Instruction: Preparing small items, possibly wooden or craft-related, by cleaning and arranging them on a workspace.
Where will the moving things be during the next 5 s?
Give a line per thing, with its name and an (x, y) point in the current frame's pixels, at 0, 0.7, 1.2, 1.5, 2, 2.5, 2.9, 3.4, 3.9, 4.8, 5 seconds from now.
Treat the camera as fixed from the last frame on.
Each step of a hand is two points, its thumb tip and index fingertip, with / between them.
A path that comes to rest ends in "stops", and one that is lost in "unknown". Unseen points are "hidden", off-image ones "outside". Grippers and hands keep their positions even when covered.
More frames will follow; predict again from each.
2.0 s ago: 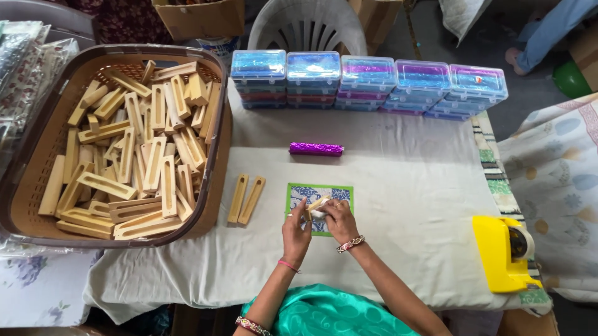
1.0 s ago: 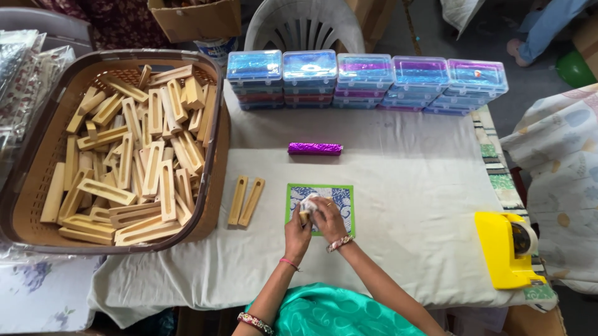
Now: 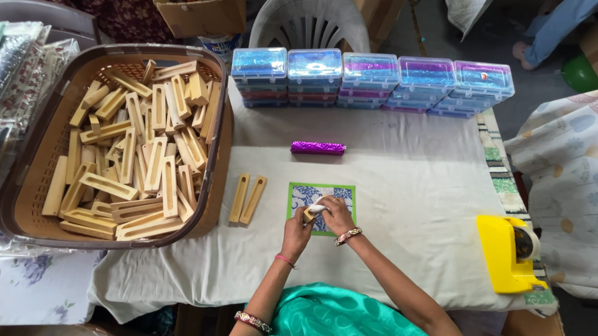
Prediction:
slotted wooden holder: (313, 211) (318, 210) (297, 218) (302, 216) (307, 204) (307, 211) stops
small white wiping cloth: (318, 207) (321, 192) (300, 214) (313, 207) (302, 216) (318, 198) (307, 209) (327, 193) (310, 206) (299, 219) (310, 208)
left hand: (314, 219)/(308, 207) (321, 218)/(316, 206) (303, 220)/(297, 215) (297, 222)/(296, 217) (305, 225)/(301, 214) (306, 225)/(291, 204) (302, 229)/(284, 205) (298, 226)/(289, 211) (300, 227)/(291, 205) (305, 225)/(298, 210) (304, 227)/(298, 213)
right hand: (325, 209)/(320, 205) (316, 199)/(317, 196) (311, 217)/(304, 207) (321, 212)/(312, 202) (312, 225)/(300, 212) (327, 201)/(318, 193) (314, 217)/(303, 208) (326, 198)/(326, 189) (317, 216)/(307, 203) (308, 229)/(296, 214) (319, 215)/(311, 201)

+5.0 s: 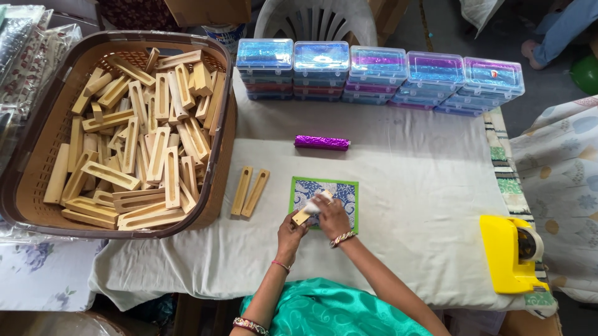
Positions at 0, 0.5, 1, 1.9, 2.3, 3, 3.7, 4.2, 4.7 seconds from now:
small white wiping cloth: (312, 206) (324, 203) (321, 190) (306, 222) (295, 212) (296, 218) (308, 194) (312, 184) (319, 194)
left hand: (305, 225)/(300, 210) (297, 209)/(299, 216) (292, 213)/(302, 231) (290, 217)/(304, 229) (286, 219)/(301, 227) (286, 220)/(303, 228) (288, 220)/(304, 231) (295, 218)/(305, 227) (293, 219)/(306, 226)
right hand: (321, 214)/(313, 200) (335, 210)/(328, 200) (317, 204)/(312, 200) (309, 223)/(302, 220) (303, 224)/(294, 214) (306, 221)/(300, 215) (317, 200)/(311, 191) (316, 189)/(318, 181) (325, 200)/(316, 191)

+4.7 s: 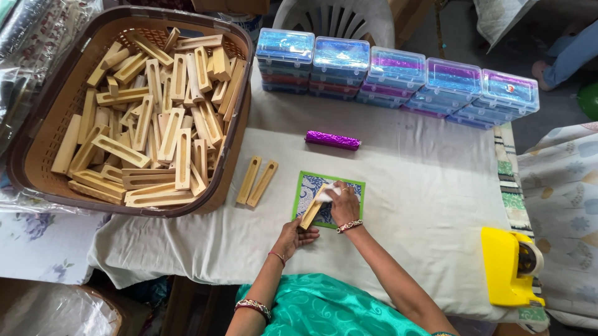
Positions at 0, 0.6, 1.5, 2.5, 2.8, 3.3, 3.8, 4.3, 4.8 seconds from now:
small white wiping cloth: (328, 192) (328, 179) (309, 221) (315, 213) (324, 218) (314, 206) (330, 193) (307, 213) (326, 186)
left hand: (299, 215)/(311, 223) (299, 215)/(310, 222) (299, 214)/(309, 223) (303, 215)/(311, 223) (303, 214)/(310, 224) (298, 219)/(306, 229) (307, 211)/(315, 224) (298, 208)/(309, 220) (309, 207)/(319, 223)
right hand: (334, 198)/(326, 189) (323, 190)/(323, 192) (310, 225)/(307, 218) (314, 213)/(315, 207) (323, 214)/(322, 208) (317, 211)/(312, 201) (330, 186)/(329, 182) (315, 221)/(308, 206) (326, 188)/(328, 180)

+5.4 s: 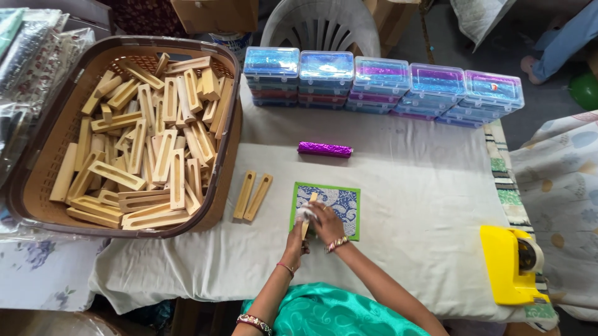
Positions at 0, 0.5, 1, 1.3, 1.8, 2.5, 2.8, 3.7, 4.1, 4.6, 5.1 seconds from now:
slotted wooden holder: (308, 216) (323, 232) (409, 214) (414, 215) stops
slotted wooden holder: (258, 197) (258, 197) (258, 197) (261, 194) (285, 201) (326, 213) (324, 210) (323, 211) (324, 211) (327, 209) (323, 213)
small white wiping cloth: (305, 215) (328, 221) (417, 216) (413, 219) (408, 219) (350, 198) (326, 201) (317, 208) (318, 210) (312, 215) (344, 200)
left hand: (298, 220)/(309, 232) (312, 227)/(324, 243) (262, 217)/(249, 208) (254, 216)/(246, 211) (280, 221)/(273, 215) (307, 230)/(302, 215) (305, 228)/(302, 215) (305, 228)/(302, 216) (305, 229)/(301, 216) (304, 228)/(300, 215) (310, 228)/(303, 218)
right hand: (310, 216)/(306, 207) (332, 236)/(320, 218) (413, 222)/(421, 211) (410, 230)/(414, 217) (408, 230)/(409, 216) (350, 208)/(344, 202) (321, 214)/(318, 211) (315, 217)/(312, 210) (323, 223)/(313, 216) (318, 230)/(306, 221) (350, 209)/(345, 197)

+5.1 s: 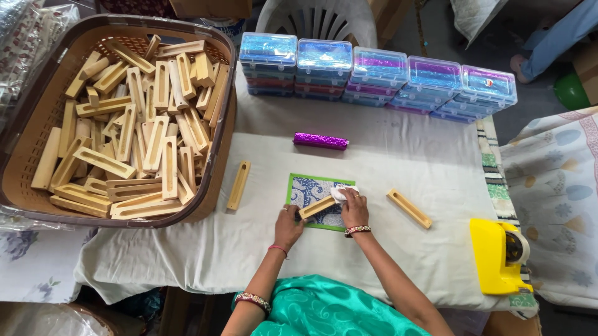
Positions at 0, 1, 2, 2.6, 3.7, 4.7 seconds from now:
slotted wooden holder: (320, 205) (341, 184) (335, 198) (326, 201) (318, 201) (320, 195)
small white wiping cloth: (340, 193) (330, 194) (322, 210) (349, 186) (335, 185) (321, 196)
left hand: (306, 220)/(299, 210) (312, 223)/(310, 218) (320, 220)/(315, 214) (314, 215)/(312, 207) (313, 214)/(310, 201) (310, 216)/(310, 206)
right hand: (346, 202)/(341, 190) (334, 205)/(326, 198) (326, 223)/(318, 209) (348, 197)/(346, 182) (335, 197)/(330, 182) (323, 209)/(314, 196)

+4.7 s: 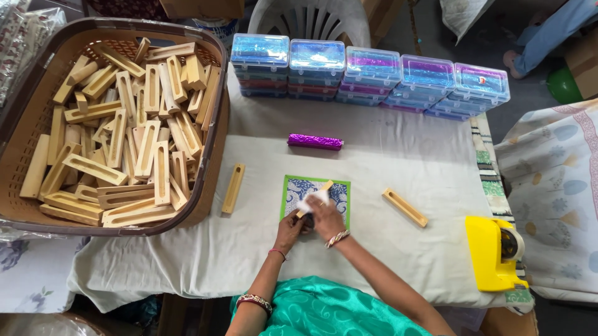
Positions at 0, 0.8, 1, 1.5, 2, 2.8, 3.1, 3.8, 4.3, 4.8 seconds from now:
small white wiping cloth: (314, 200) (330, 182) (326, 183) (330, 183) (306, 202) (327, 189) (306, 207) (327, 184) (305, 206) (329, 193)
left hand: (304, 219)/(304, 210) (301, 215)/(297, 204) (302, 216)/(297, 203) (302, 217)/(299, 203) (302, 219)/(300, 205) (304, 218)/(301, 205) (302, 219)/(301, 205) (304, 216)/(302, 210) (289, 205)/(301, 218) (291, 208)/(301, 218)
right hand: (317, 213)/(308, 200) (332, 189)/(323, 186) (324, 190)/(319, 188) (325, 195)/(321, 192) (307, 211)/(303, 211) (327, 198)/(319, 195) (311, 217)/(303, 214) (331, 188)/(329, 181) (307, 220)/(300, 204) (333, 199)/(329, 185)

